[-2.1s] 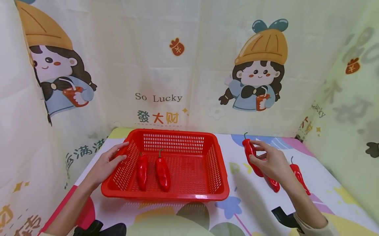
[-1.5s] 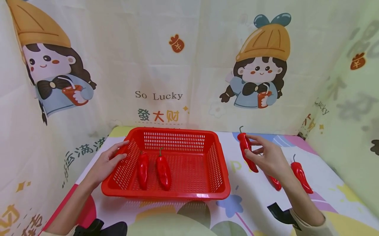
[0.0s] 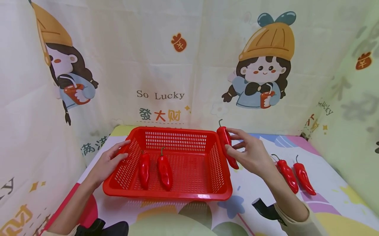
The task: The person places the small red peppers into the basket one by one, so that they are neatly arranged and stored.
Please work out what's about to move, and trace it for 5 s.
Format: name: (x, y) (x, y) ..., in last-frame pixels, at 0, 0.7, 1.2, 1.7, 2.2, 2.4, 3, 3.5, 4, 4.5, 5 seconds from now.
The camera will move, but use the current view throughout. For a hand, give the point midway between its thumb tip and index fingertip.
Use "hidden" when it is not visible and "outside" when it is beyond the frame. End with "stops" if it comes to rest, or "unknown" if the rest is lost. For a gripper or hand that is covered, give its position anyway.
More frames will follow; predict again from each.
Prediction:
small red pepper: (227, 147) (218, 146) (211, 145) (204, 148) (194, 150) (191, 151) (181, 154) (178, 160) (174, 172) (169, 173) (169, 173)
right hand: (226, 141) (217, 140) (211, 141) (202, 143) (194, 143) (190, 145) (180, 148) (176, 154) (173, 165) (173, 161) (180, 146)

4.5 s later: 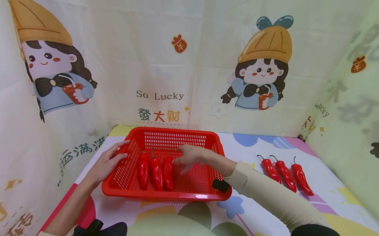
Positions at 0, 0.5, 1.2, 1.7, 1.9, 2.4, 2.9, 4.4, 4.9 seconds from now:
right hand: (173, 161) (180, 146) (198, 140) (211, 143) (214, 146) (223, 148) (231, 149) (261, 158) (268, 164)

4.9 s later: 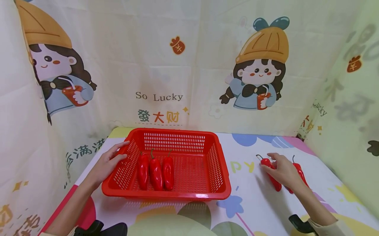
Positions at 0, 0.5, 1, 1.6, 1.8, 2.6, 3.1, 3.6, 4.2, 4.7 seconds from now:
small red pepper: (271, 175) (271, 175) (271, 175) (272, 174) (271, 174) (267, 167) (263, 162) (257, 157) (248, 150) (236, 147)
right hand: (266, 163) (269, 167) (271, 169) (271, 169) (271, 169) (267, 162) (262, 157) (257, 152) (249, 145) (237, 142)

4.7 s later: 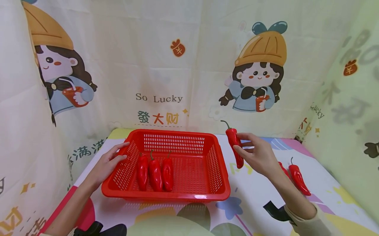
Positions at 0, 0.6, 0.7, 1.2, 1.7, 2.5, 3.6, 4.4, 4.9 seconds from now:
small red pepper: (236, 147) (216, 147) (213, 149) (197, 158) (190, 164) (183, 172) (177, 177) stops
right hand: (236, 143) (216, 144) (212, 145) (198, 153) (190, 159) (184, 168) (183, 165) (191, 153) (202, 153)

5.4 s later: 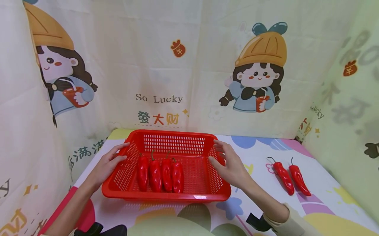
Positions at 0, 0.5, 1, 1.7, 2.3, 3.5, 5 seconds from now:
right hand: (211, 153) (221, 151) (233, 151) (247, 152) (265, 154) (281, 168) (283, 172)

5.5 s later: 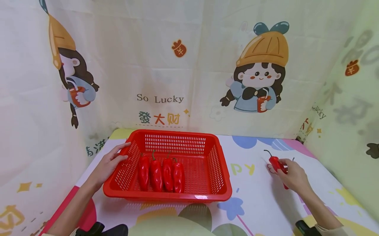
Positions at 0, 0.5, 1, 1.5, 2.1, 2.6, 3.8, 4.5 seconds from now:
small red pepper: (280, 172) (272, 166) (265, 162) (259, 158) (246, 153) (233, 150) (204, 157) (196, 165)
right hand: (280, 168) (273, 163) (265, 159) (259, 154) (247, 149) (234, 147) (202, 155) (194, 161)

